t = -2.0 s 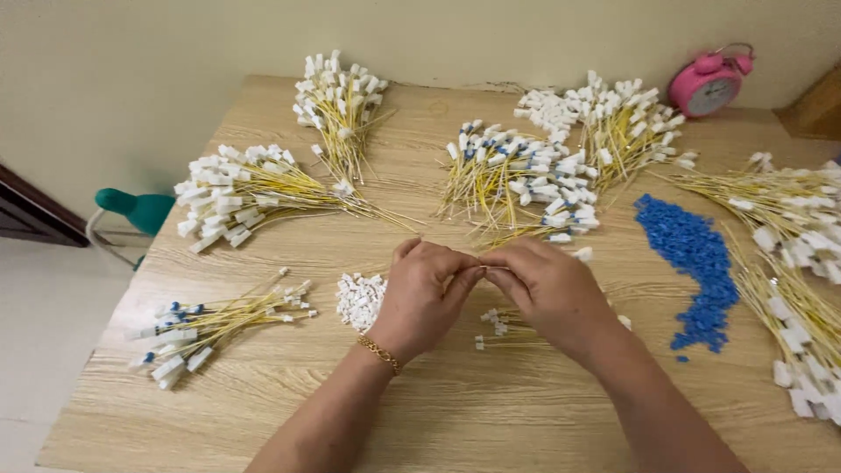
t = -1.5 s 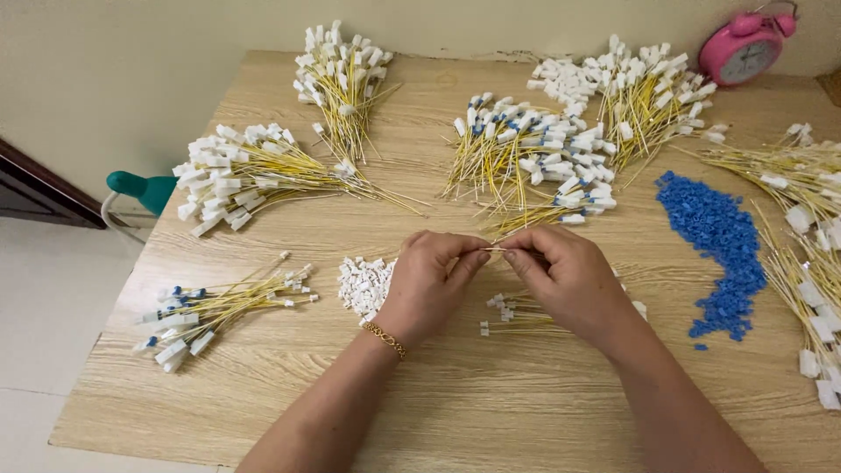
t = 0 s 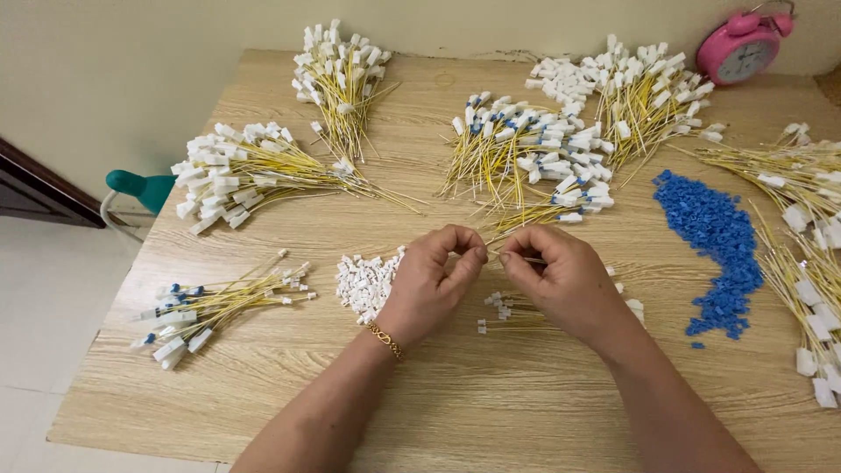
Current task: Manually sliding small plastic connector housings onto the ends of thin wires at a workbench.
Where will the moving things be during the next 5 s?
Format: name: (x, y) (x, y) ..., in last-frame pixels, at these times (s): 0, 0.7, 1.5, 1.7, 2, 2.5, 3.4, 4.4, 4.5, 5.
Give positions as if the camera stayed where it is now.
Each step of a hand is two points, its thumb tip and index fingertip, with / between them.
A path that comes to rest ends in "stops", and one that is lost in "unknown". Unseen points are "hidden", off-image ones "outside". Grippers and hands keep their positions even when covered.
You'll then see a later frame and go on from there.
yellow and white wire pair with plug: (528, 259) (532, 252) (529, 261) (529, 261) (531, 261) (530, 261) (525, 264) (527, 268) (527, 268) (548, 286)
small white connector housing: hidden hidden (474, 247) (480, 253) (481, 253) (484, 255) (488, 258) (489, 258) (490, 258) hidden
left hand: (479, 253)/(479, 251) (428, 248)/(415, 235) (466, 252)/(472, 240) (472, 259)/(482, 244) (472, 257)/(480, 245) (474, 260)/(482, 248) (477, 263)/(484, 252) (481, 261)/(487, 254) (483, 260)/(488, 254) (500, 287)/(505, 281)
right hand: (506, 260)/(507, 256) (512, 254)/(514, 257) (507, 262)/(507, 266) (508, 261)/(509, 263) (507, 260)/(508, 263) (506, 263)/(508, 263) (500, 264)/(504, 263) (500, 264)/(501, 267) (499, 263)/(501, 268) (570, 225)/(571, 210)

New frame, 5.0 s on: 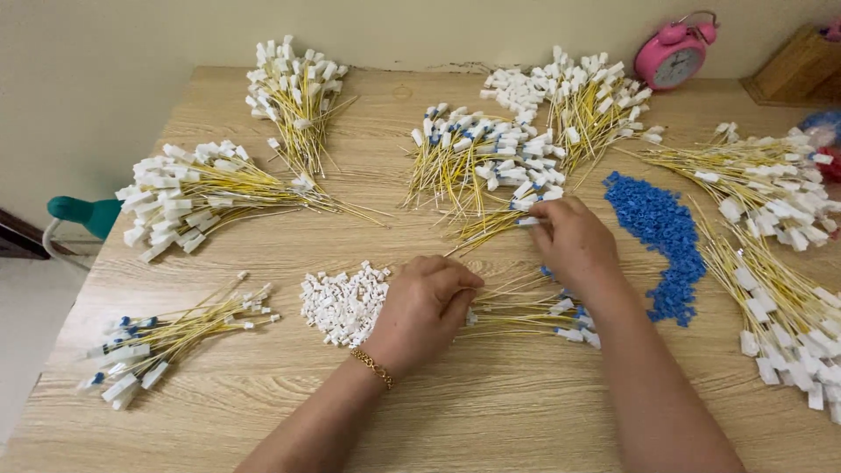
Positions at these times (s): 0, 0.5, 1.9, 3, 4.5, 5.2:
yellow and white wire pair with plug: (491, 233) (510, 225) (461, 252) (467, 254) (489, 266) (485, 272)
left hand: (469, 293)/(474, 288) (439, 254)/(444, 237) (442, 260)/(439, 252) (442, 260)/(444, 255) (397, 255)/(393, 253) (437, 270)/(444, 256)
right hand: (535, 229)/(535, 214) (555, 241)/(565, 228) (470, 258)/(469, 251) (470, 258)/(468, 253) (468, 267)/(469, 271) (470, 271)/(471, 275)

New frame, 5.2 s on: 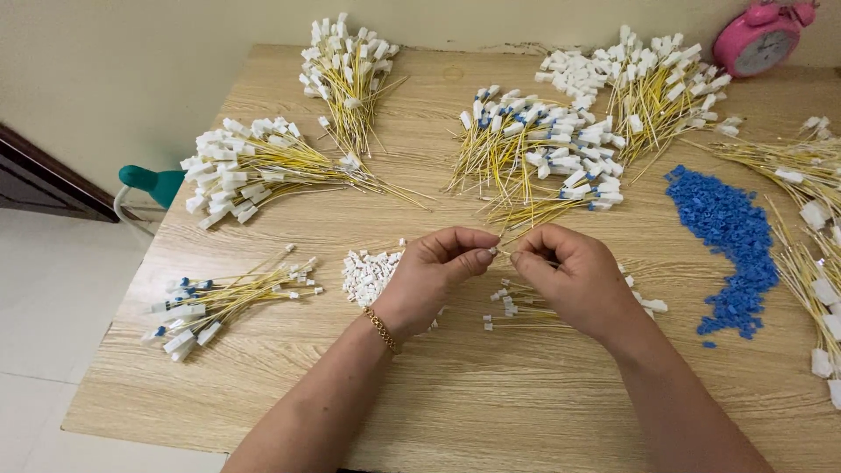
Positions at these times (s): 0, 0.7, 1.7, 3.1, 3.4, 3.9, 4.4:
yellow and white wire pair with plug: (536, 260) (524, 258) (562, 289) (562, 289) hidden hidden hidden
yellow and white wire pair with plug: hidden hidden hidden (550, 225) (510, 242) stops
left hand: (485, 255)/(493, 242) (487, 257)/(496, 248) (515, 288)/(521, 283) (490, 249)/(489, 243) (492, 251)/(492, 248) (481, 239)/(490, 232) (482, 242)/(489, 241)
right hand: (520, 259)/(520, 263) (521, 261)/(521, 265) (581, 221)/(587, 219) (621, 221)/(619, 207) (504, 251)/(503, 237) (521, 245)/(520, 241) (514, 251)/(513, 247)

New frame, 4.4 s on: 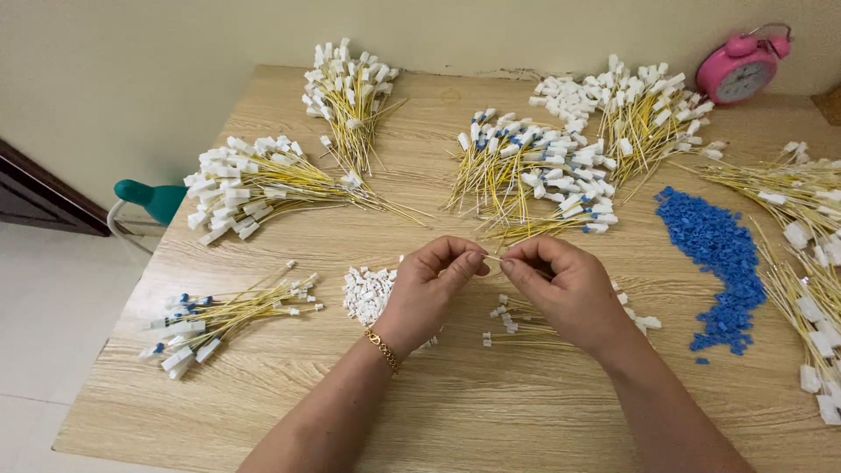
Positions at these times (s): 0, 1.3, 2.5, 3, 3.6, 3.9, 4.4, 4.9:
yellow and white wire pair with plug: (507, 261) (522, 270) (526, 262) (525, 272) (512, 270) stops
left hand: (477, 258)/(484, 257) (475, 258)/(476, 260) (456, 280)/(444, 272) (460, 251)/(464, 247) (470, 252)/(483, 252) (469, 252)/(484, 249) (471, 254)/(486, 253) (473, 256)/(488, 255)
right hand: (508, 267)/(507, 263) (501, 268)/(504, 268) (510, 267)/(512, 269) (509, 276)/(511, 279) stops

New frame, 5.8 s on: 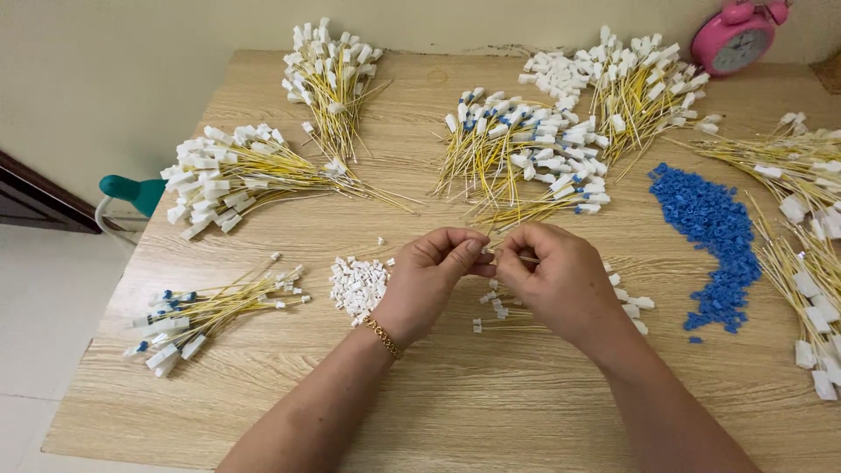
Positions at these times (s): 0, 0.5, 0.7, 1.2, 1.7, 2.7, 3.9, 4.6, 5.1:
yellow and white wire pair with plug: (523, 259) (538, 279) (556, 287) (556, 287) (556, 287) hidden hidden hidden hidden
yellow and white wire pair with plug: hidden hidden hidden (548, 215) (551, 207) (505, 246) (522, 252) (532, 250) (534, 254)
left hand: (474, 244)/(484, 240) (484, 252)/(492, 249) (498, 269)/(495, 263) (491, 261)/(492, 250) (499, 240)/(484, 188) (481, 246)/(478, 244) (479, 247)/(482, 247) (396, 246)/(389, 236) (395, 226)/(394, 227)
right hand: (504, 259)/(511, 262) (516, 262)/(525, 268) (590, 211)/(595, 202) (594, 214)/(601, 195) (594, 221)/(601, 200) (499, 251)/(503, 244) (504, 257)/(503, 248) (509, 249)/(510, 248) (507, 254)/(507, 258)

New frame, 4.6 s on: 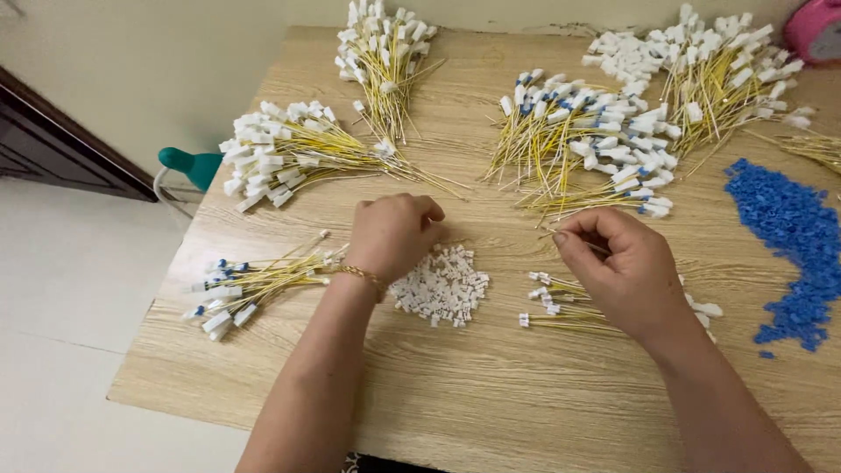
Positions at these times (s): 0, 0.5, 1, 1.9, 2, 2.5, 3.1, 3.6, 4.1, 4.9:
yellow and white wire pair with plug: (586, 243) (588, 248) (588, 252) (568, 249) (568, 249) (582, 253) (582, 252) (583, 254) (583, 257) (619, 283)
left hand: (443, 229)/(436, 219) (443, 210)/(442, 211) (524, 242)/(533, 226) (529, 245)/(540, 239) (529, 245)/(539, 240) (528, 244)/(537, 239) (519, 237)/(531, 229) (521, 239)/(534, 232) (525, 246)/(537, 237) (559, 268)/(564, 258)
right hand: (562, 240)/(562, 239) (559, 246)/(558, 249) (563, 249)/(563, 252) (560, 249)/(560, 255) (559, 250)/(557, 255) (558, 248)/(557, 249) (559, 250)/(561, 250) (558, 253)/(563, 253) (555, 256)/(561, 253) (677, 215)/(677, 202)

